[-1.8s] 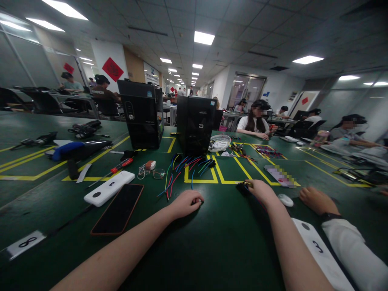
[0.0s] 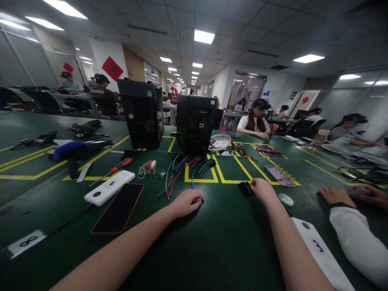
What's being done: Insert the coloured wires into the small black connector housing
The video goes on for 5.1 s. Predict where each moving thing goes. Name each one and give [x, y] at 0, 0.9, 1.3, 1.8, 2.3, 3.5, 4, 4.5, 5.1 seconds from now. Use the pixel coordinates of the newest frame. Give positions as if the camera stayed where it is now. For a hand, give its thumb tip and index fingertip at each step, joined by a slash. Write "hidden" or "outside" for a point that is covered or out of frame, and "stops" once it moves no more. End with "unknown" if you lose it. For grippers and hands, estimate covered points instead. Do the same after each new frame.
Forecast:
small black connector housing: [244, 188] [228, 187] [194, 197] [195, 196] [198, 196] [197, 198] [197, 198] [199, 198] [198, 195]
red wire: hidden hidden [219, 189] [221, 192] hidden [223, 194] [224, 197] [228, 201] [232, 205]
left hand: [200, 202]/[204, 202] [201, 202]/[204, 200] [199, 203]/[200, 194] [201, 203]/[199, 194] [201, 202]/[200, 193] [203, 205]/[201, 196] [203, 206]/[202, 196] [202, 206]/[203, 196] [201, 202]/[202, 184]
right hand: [251, 185]/[250, 187] [225, 191]/[228, 179] [199, 202]/[192, 198] [203, 195]/[197, 194] [207, 196]/[203, 194] [202, 195]/[201, 196] [204, 194]/[203, 195] [210, 183]/[209, 183] [210, 209]/[204, 209]

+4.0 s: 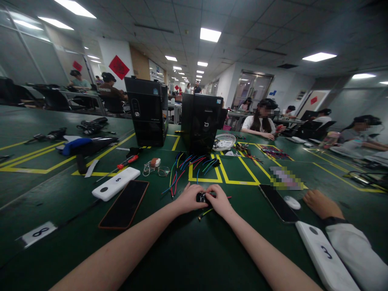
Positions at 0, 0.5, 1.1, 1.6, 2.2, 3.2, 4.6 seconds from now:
small black connector housing: [202, 197] [204, 198] [202, 194] [202, 195] [239, 185] [253, 191] [253, 191]
red wire: [229, 198] [233, 202] [237, 207] hidden hidden hidden hidden
yellow-green wire: [206, 213] [206, 213] [203, 215] [209, 190] [243, 181] hidden [273, 205]
left hand: [207, 206]/[206, 196] [207, 206]/[208, 195] [205, 202]/[206, 184] [206, 201]/[205, 191] [205, 200]/[208, 185] [205, 200]/[209, 193] [205, 200]/[209, 197]
right hand: [208, 194]/[207, 194] [215, 183]/[214, 183] [215, 209]/[208, 209] [213, 195]/[208, 195] [238, 185]/[246, 187] [257, 183]/[257, 180] [263, 187]/[258, 183]

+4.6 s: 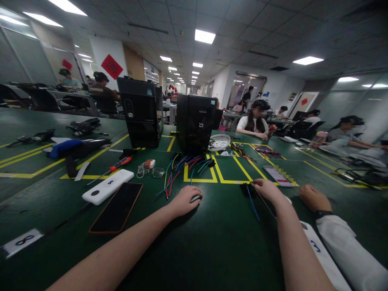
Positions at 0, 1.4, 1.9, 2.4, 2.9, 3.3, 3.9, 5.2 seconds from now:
small black connector housing: [246, 189] [246, 189] [246, 189] [246, 188] [226, 185] [194, 193] [197, 193] [197, 197]
green wire: hidden hidden [264, 206] [262, 210] hidden hidden hidden [233, 207]
left hand: [200, 201]/[204, 197] [200, 201]/[203, 198] [200, 201]/[204, 198] [199, 201]/[203, 198] [199, 199]/[204, 191] [199, 199]/[201, 185] [199, 199]/[201, 182] [199, 203]/[202, 182]
right hand: [256, 186]/[252, 182] [252, 189]/[250, 187] [257, 188]/[252, 187] [254, 192]/[249, 192] [229, 190]/[230, 184] [201, 199]/[195, 194] [205, 195]/[201, 196] [203, 195]/[201, 193]

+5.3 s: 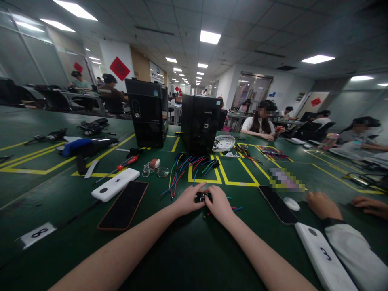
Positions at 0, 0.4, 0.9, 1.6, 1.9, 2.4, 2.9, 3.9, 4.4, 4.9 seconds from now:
small black connector housing: [202, 197] [203, 198] [202, 193] [210, 197] [242, 185] [252, 189] stops
red wire: [209, 214] [209, 214] [209, 213] hidden hidden hidden hidden hidden hidden [264, 199]
left hand: [204, 204]/[207, 183] [205, 205]/[208, 183] [202, 198]/[202, 181] [203, 199]/[206, 184] [202, 197]/[206, 184] [203, 197]/[207, 189] [203, 198]/[207, 193] stops
right hand: [207, 196]/[205, 195] [213, 188]/[210, 187] [218, 209]/[212, 206] [213, 201]/[216, 197] [242, 187]/[248, 189] [254, 186]/[261, 187] [258, 184]/[258, 182] [256, 186]/[254, 184] [252, 188]/[249, 188] [262, 183]/[260, 181]

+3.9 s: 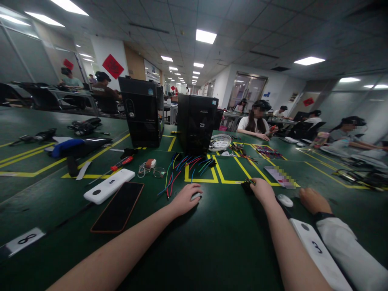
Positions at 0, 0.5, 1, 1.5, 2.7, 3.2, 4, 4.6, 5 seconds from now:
small black connector housing: [247, 187] [247, 187] [247, 187] [247, 187] [247, 187] [247, 187] [196, 195] stops
red wire: hidden hidden [259, 197] [254, 192] [254, 192] [254, 192] [226, 195] hidden hidden
green wire: hidden hidden hidden hidden [268, 208] [268, 208] [231, 198] hidden hidden
right hand: [252, 184]/[249, 182] [247, 186]/[245, 186] [257, 181]/[255, 179] [254, 182]/[252, 181] [254, 190]/[249, 187] [252, 187]/[249, 189] [201, 197]/[199, 197] [206, 199]/[206, 202] [207, 196]/[206, 196]

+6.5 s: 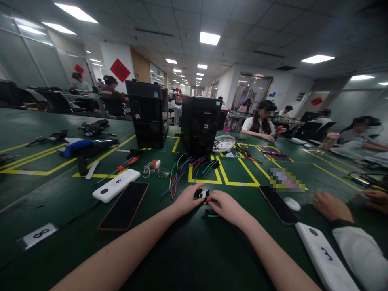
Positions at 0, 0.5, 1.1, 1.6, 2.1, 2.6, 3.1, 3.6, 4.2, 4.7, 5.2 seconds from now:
small black connector housing: [202, 194] [203, 193] [206, 197] [244, 190] [251, 190] stops
yellow-green wire: hidden [209, 211] hidden hidden hidden hidden hidden [264, 197] hidden hidden hidden
left hand: [203, 199]/[205, 185] [201, 197]/[204, 184] [204, 202]/[209, 185] [203, 197]/[206, 183] [203, 197]/[208, 187] [204, 198]/[208, 192] [204, 198]/[208, 192] stops
right hand: [211, 202]/[207, 203] [219, 215]/[215, 213] [209, 203]/[212, 194] [244, 192]/[250, 194] [257, 183]/[257, 184] [255, 183]/[254, 180] [253, 186]/[250, 183] [261, 180]/[261, 178] [260, 187]/[256, 185] [259, 190]/[256, 192] [260, 183]/[258, 186]

